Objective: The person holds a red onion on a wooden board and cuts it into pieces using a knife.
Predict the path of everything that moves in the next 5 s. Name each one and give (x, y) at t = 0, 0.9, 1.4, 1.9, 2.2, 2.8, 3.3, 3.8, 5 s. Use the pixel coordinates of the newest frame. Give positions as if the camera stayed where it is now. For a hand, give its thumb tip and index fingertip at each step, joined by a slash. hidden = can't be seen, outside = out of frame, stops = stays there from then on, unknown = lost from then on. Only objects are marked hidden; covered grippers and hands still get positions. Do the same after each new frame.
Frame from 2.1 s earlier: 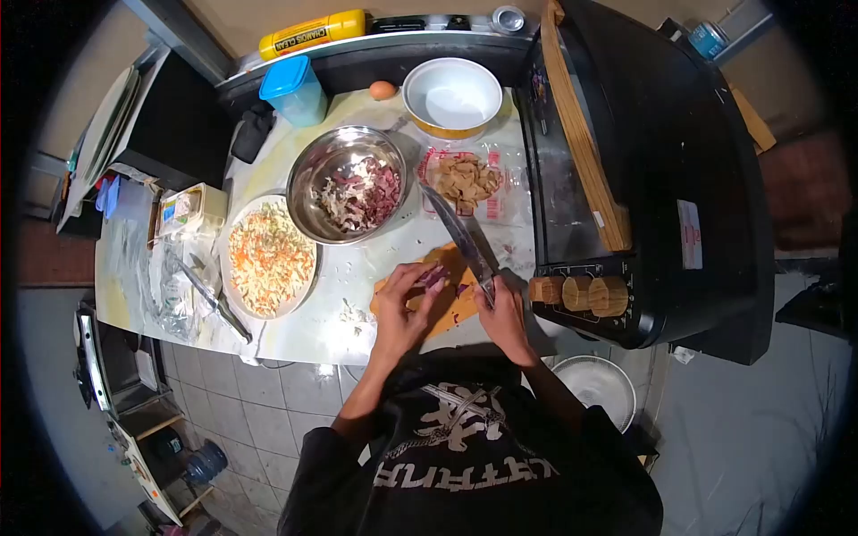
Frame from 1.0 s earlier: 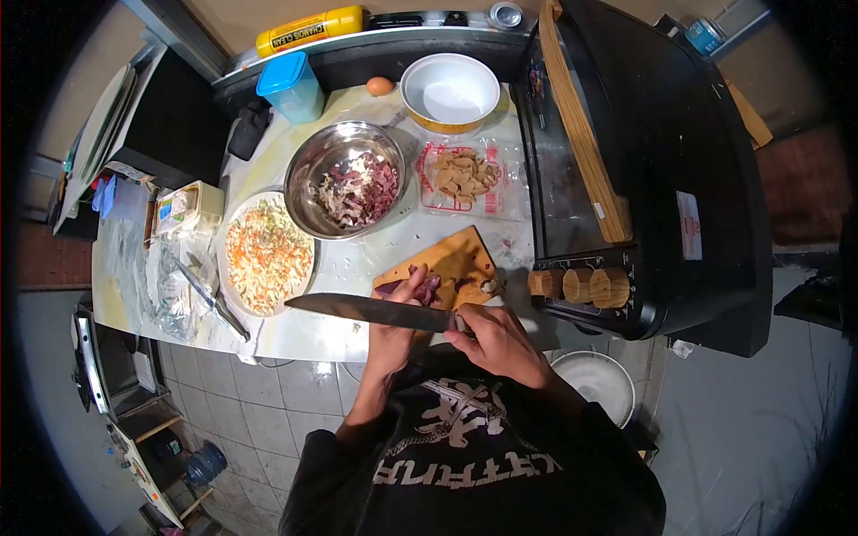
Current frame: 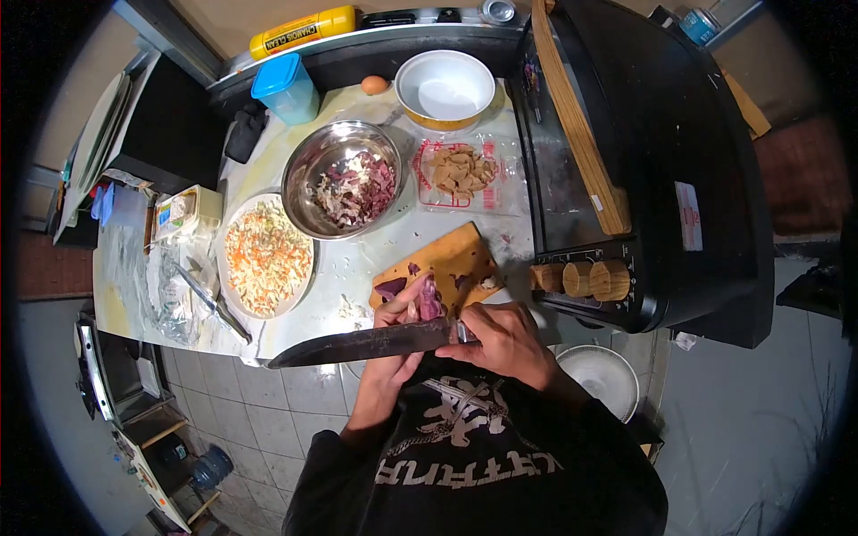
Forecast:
left hand: (411, 308)/(426, 280) (409, 299)/(423, 273) (409, 302)/(425, 274) (416, 306)/(430, 280) (412, 312)/(429, 288) (417, 308)/(433, 292) (408, 311)/(422, 287) (417, 317)/(418, 286) (400, 306)/(410, 292)

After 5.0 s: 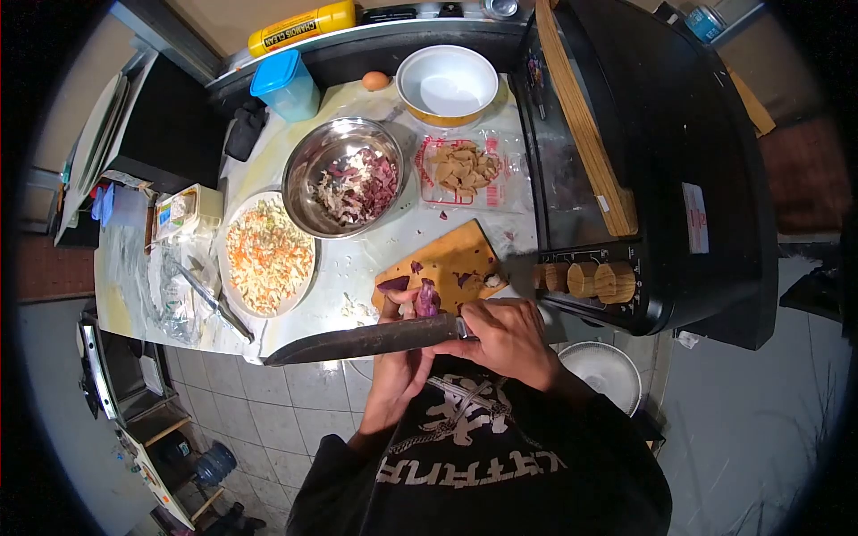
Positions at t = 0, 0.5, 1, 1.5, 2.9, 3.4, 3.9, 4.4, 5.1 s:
large kitchen knife: (386, 338) (398, 326) (394, 344) (394, 339) (410, 341) (405, 332) (408, 337) (405, 332) (405, 350)
red onion piece: (426, 300) (430, 300) (432, 306) (434, 304) (429, 312) (424, 305) (430, 309) (420, 307) (439, 320)
left hand: (403, 307)/(413, 292) (408, 311)/(425, 296) (412, 311)/(426, 290) (424, 314)/(427, 285) (409, 313)/(427, 290) (412, 316)/(424, 286) (408, 314)/(428, 292) (404, 313)/(421, 290) (423, 321)/(436, 303)
right hand: (438, 348)/(476, 325) (448, 338)/(490, 314) (442, 352)/(483, 326) (443, 351)/(477, 318) (453, 350)/(496, 324) (448, 344)/(491, 319) (458, 348)/(485, 325) (447, 342)/(484, 324) (452, 360)/(489, 336)

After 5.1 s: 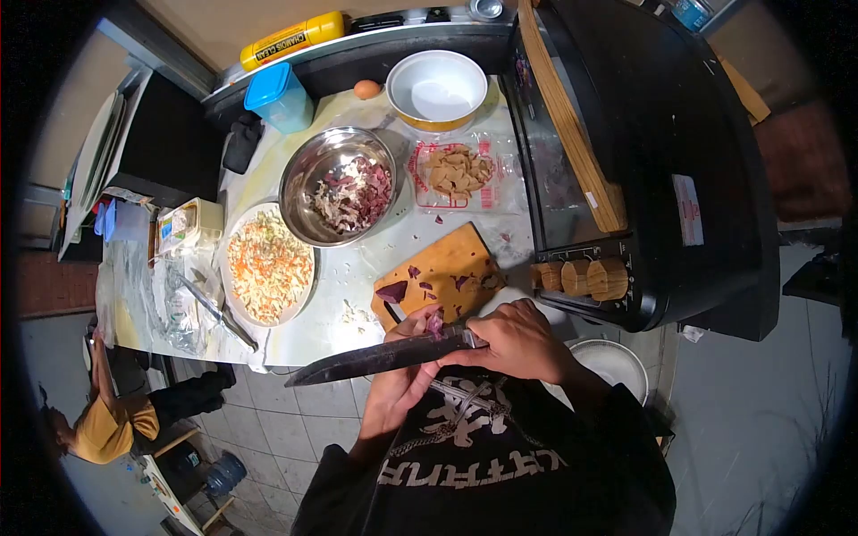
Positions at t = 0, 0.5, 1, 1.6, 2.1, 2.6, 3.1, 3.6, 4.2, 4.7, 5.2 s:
large kitchen knife: (401, 354) (421, 346) (415, 340) (412, 352) (409, 350) (405, 340) (406, 343) (404, 320) (396, 335) stops
red onion piece: (434, 323) (419, 323) (415, 320) (428, 329) (423, 329) (423, 319) (422, 320) (433, 343) (417, 313) stops
left hand: (418, 325)/(432, 306) (398, 327)/(418, 309) (399, 331)/(414, 303) (408, 326)/(427, 311) (408, 333)/(420, 312) (409, 334)/(415, 304) (407, 330)/(412, 305) (423, 339)/(427, 316) (398, 313)/(414, 297) (404, 326)/(412, 304) (405, 330)/(418, 310)
right hand: (447, 362)/(485, 338) (462, 353)/(504, 331) (457, 349)/(499, 327) (456, 359)/(491, 332) (449, 357)/(493, 332) (447, 352)/(485, 327) (446, 353)/(481, 328) (445, 329)/(482, 307) (439, 349)/(470, 329) (436, 342)/(476, 322) (440, 342)/(478, 322)

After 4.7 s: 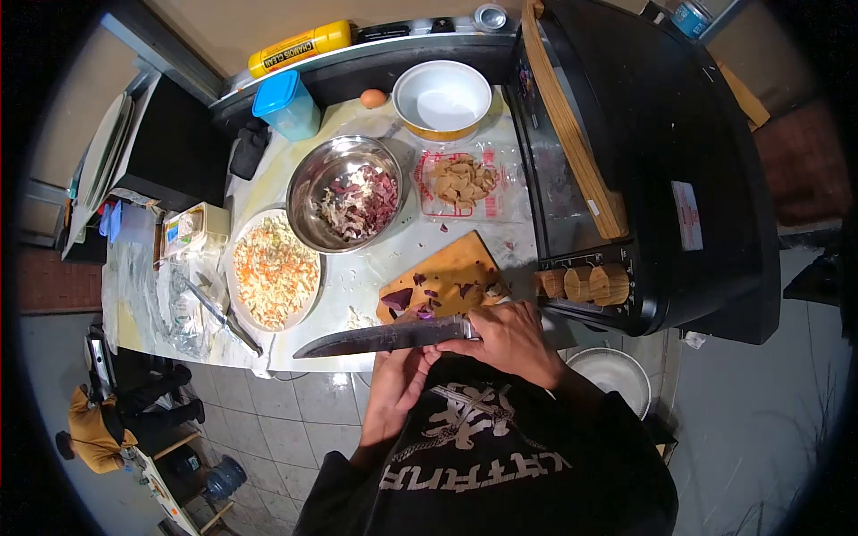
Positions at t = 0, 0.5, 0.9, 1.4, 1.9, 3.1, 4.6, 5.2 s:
large kitchen knife: (404, 335) (406, 339) (409, 314) (421, 270) (431, 268) (396, 283) (397, 321) (409, 321)
red onion piece: (425, 316) (429, 319) (423, 338) (419, 321) (411, 318) (400, 321) (426, 308) (428, 335)
left hand: (410, 332)/(418, 310) (411, 335)/(424, 316) (404, 329)/(419, 317) (403, 319)/(416, 303) (396, 316)/(410, 302) (389, 315)/(402, 310) (422, 321)/(424, 295) (421, 326)/(427, 302)
right hand: (442, 347)/(481, 328) (445, 347)/(483, 328) (453, 332)/(490, 320) (454, 286)/(477, 328) (454, 273)/(466, 315) (414, 353)/(424, 338) (448, 333)/(463, 324) (468, 330)/(475, 318)

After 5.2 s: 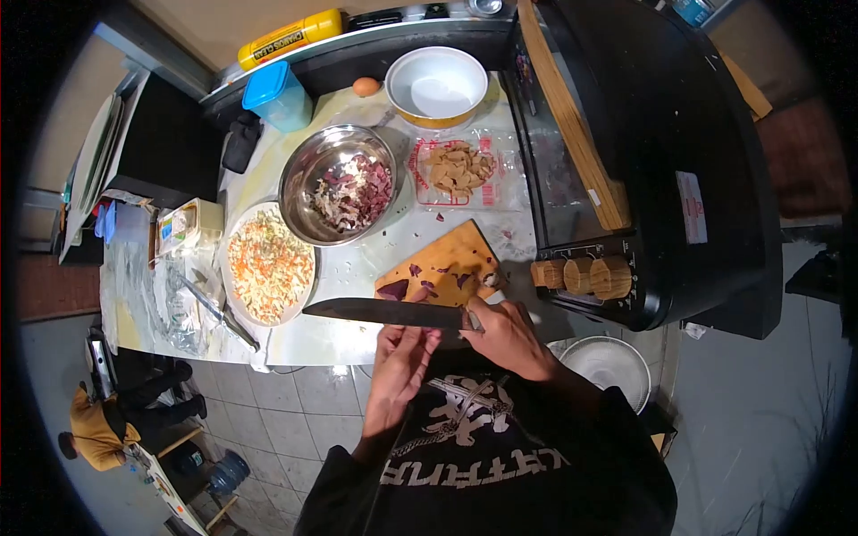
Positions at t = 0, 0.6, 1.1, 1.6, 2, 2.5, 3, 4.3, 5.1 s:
large kitchen knife: (405, 314) (395, 333) (392, 339) (392, 342) (393, 348) (409, 335) (395, 348) (395, 345) (392, 341)
red onion piece: (424, 328) (427, 313) (428, 312) (430, 314) (428, 316) (420, 310) (425, 311) stops
left hand: (416, 319)/(422, 294) (419, 321)/(424, 297) (418, 316)/(428, 296) (415, 308)/(427, 293) (419, 313)/(429, 297) (420, 323)/(420, 294) (415, 314)/(417, 304) (411, 318)/(413, 315) (424, 332)/(413, 311)
right hand: (464, 323)/(472, 311) (449, 335)/(464, 321) (450, 334)/(461, 323) (451, 334)/(465, 325) (450, 336)/(465, 328) (469, 324)/(479, 316) (452, 342)/(464, 323) (455, 336)/(466, 323) (452, 333)/(463, 316)

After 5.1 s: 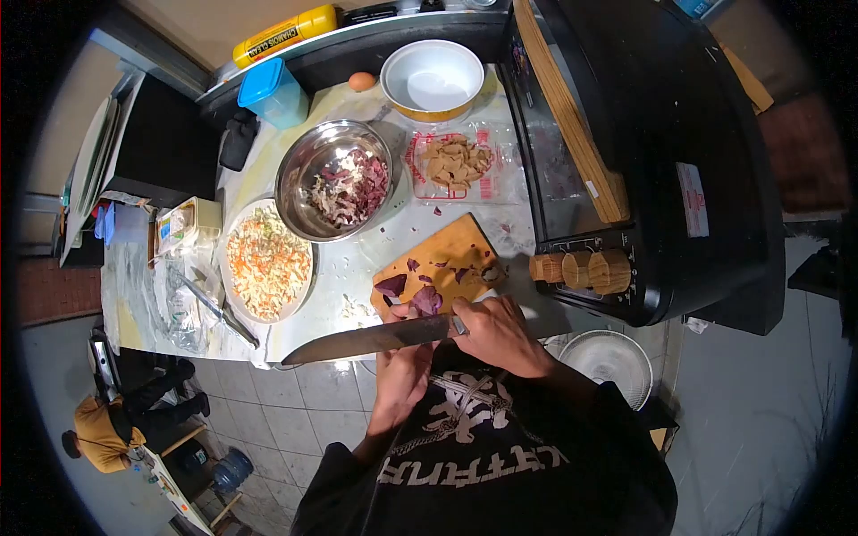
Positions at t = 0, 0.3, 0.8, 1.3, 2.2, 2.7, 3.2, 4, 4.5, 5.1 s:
large kitchen knife: (389, 336) (391, 326) (397, 306) (399, 317) (393, 315) (399, 309) (388, 341) stops
red onion piece: (426, 301) (430, 302) (427, 323) (423, 331) (408, 299) (410, 294) (421, 305) stops
left hand: (421, 327)/(410, 307) (423, 330)/(411, 305) (411, 322)/(414, 305) (410, 323)/(412, 303) (412, 317)/(412, 294) (397, 308)/(399, 283) (391, 304)/(407, 288) (401, 299)/(412, 273) (398, 298)/(411, 274) (406, 303)/(413, 283)
right hand: (449, 328)/(460, 311) (450, 320)/(462, 302) (451, 307)/(460, 294) (457, 314)/(464, 301) (456, 310)/(462, 300) (457, 307)/(464, 298) (455, 321)/(461, 311) stops

